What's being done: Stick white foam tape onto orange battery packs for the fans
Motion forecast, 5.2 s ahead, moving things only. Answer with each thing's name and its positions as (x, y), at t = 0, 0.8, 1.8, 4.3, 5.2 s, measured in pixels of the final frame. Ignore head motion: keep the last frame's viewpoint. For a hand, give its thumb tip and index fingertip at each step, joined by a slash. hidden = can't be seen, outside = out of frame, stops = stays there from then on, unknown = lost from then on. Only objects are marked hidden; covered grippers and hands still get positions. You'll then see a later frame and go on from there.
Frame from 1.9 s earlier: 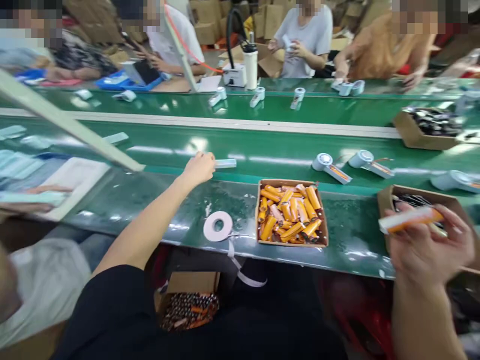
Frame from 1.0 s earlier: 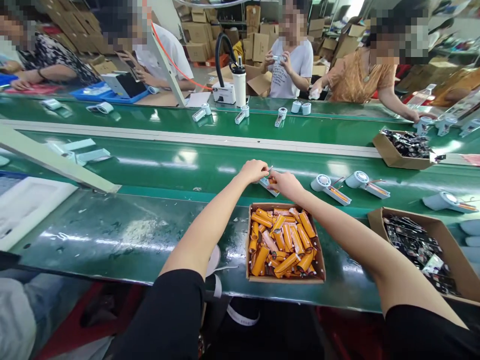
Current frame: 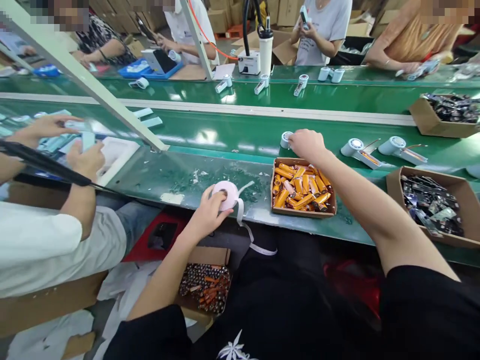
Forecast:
white foam tape roll: (224, 196) (236, 208) (265, 220) (240, 193) (240, 193)
light blue fan housing: (307, 146) (354, 150) stops
light blue fan housing: (149, 123) (149, 123) (149, 123) (272, 142) (283, 145)
orange battery pack: hidden (283, 181) (285, 207) hidden (287, 140)
left hand: (232, 210)/(230, 202) (242, 221)/(240, 211) (256, 231)/(271, 224) (277, 149)/(278, 148) (289, 140)/(285, 137)

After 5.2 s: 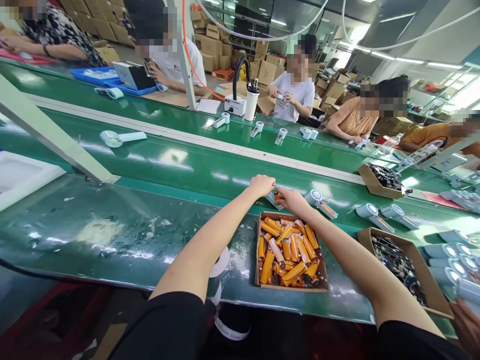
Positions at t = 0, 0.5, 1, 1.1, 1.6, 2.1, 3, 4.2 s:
white foam tape roll: (219, 261) (219, 261) (219, 261) (219, 261) (224, 283) (211, 283) (261, 318) (215, 265)
light blue fan housing: (271, 197) (272, 196) (283, 193) (320, 200) stops
orange battery pack: (277, 195) (276, 198) (289, 193) (327, 201) stops
orange battery pack: hidden hidden hidden hidden hidden (274, 262) (301, 297) (348, 284)
left hand: (273, 188)/(270, 184) (277, 187)/(273, 185) (272, 199)/(271, 194) (249, 227)/(252, 221) (222, 304)/(224, 287) (199, 310)/(216, 300) (239, 332)/(265, 332) (222, 288)/(224, 271)
right hand: (276, 199)/(274, 192) (273, 205)/(272, 197) (309, 203)/(301, 202) (327, 242)/(323, 246) (261, 350)/(250, 308) (260, 274)/(257, 259) (308, 313)/(317, 323) (354, 293)/(355, 261)

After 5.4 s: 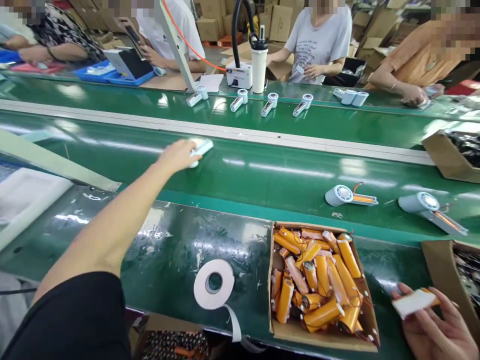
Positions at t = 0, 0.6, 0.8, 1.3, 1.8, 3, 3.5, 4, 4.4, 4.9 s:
light blue fan housing: (197, 152) (283, 211) (289, 214) (293, 213) (291, 215) hidden hidden hidden hidden hidden
orange battery pack: hidden hidden (364, 280) (322, 230) (304, 222) hidden hidden hidden hidden hidden
left hand: (201, 157)/(195, 150) (267, 186)/(273, 185) (267, 188)/(271, 190) (274, 190)/(278, 190) (288, 178)/(289, 176) unknown

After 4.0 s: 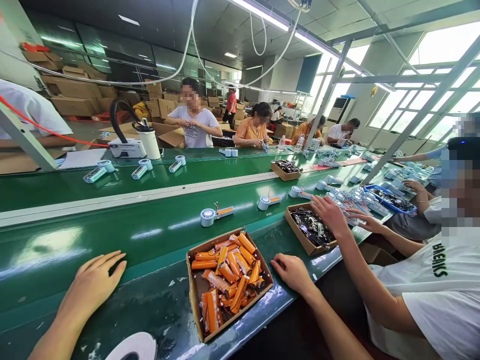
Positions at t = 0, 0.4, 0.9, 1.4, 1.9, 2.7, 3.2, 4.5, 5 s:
left hand: (123, 264)/(129, 258) (124, 264)/(130, 258) (126, 263)/(134, 259) (126, 262)/(131, 255) (126, 262)/(135, 255) (129, 261)/(139, 254) (132, 262)/(143, 255) (152, 279)/(156, 265) unknown

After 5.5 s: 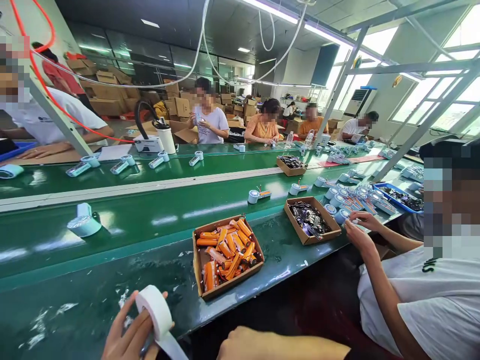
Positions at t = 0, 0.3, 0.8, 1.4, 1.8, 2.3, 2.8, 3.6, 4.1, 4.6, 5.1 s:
white foam tape roll: (151, 297) (152, 293) (160, 297) (200, 282) (201, 283) (199, 276) (194, 307) (129, 295) stops
light blue fan housing: (84, 221) (84, 221) (84, 221) (84, 221) (84, 221) (84, 221) (84, 221) (153, 202) (224, 202) (226, 208) (225, 207)
orange battery pack: hidden hidden (210, 254) (202, 259) (213, 259) (213, 267) (253, 219) (277, 228) (245, 196) (242, 195) (232, 198)

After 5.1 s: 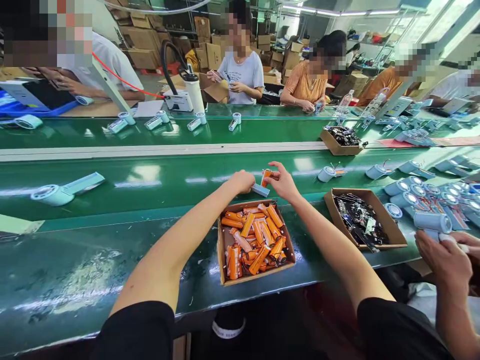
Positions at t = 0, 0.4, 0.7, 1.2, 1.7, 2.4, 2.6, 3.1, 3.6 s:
white foam tape roll: (156, 264) (156, 264) (156, 264) (156, 264) (156, 264) (137, 284) (137, 273) (141, 321) (177, 319)
light blue fan housing: (256, 187) (258, 186) (259, 185) (263, 182) (274, 185) (268, 203) stops
orange battery pack: (266, 178) (266, 184) (263, 183) (266, 181) (278, 179) (276, 209) stops
left hand: (247, 189)/(250, 189) (259, 181)/(256, 177) (262, 181)/(259, 176) (261, 175)/(259, 175) (270, 177)/(266, 176) (139, 309)/(150, 285) (146, 293)/(151, 277) (149, 328)/(156, 316) (174, 326)/(192, 314)
right hand: (265, 179)/(266, 169) (265, 187)/(261, 181) (264, 189)/(259, 183) (260, 182)/(258, 182) (282, 173)/(279, 172) (287, 295)/(282, 293) (231, 321)/(224, 302) (214, 337)/(213, 319) (232, 228)/(231, 210)

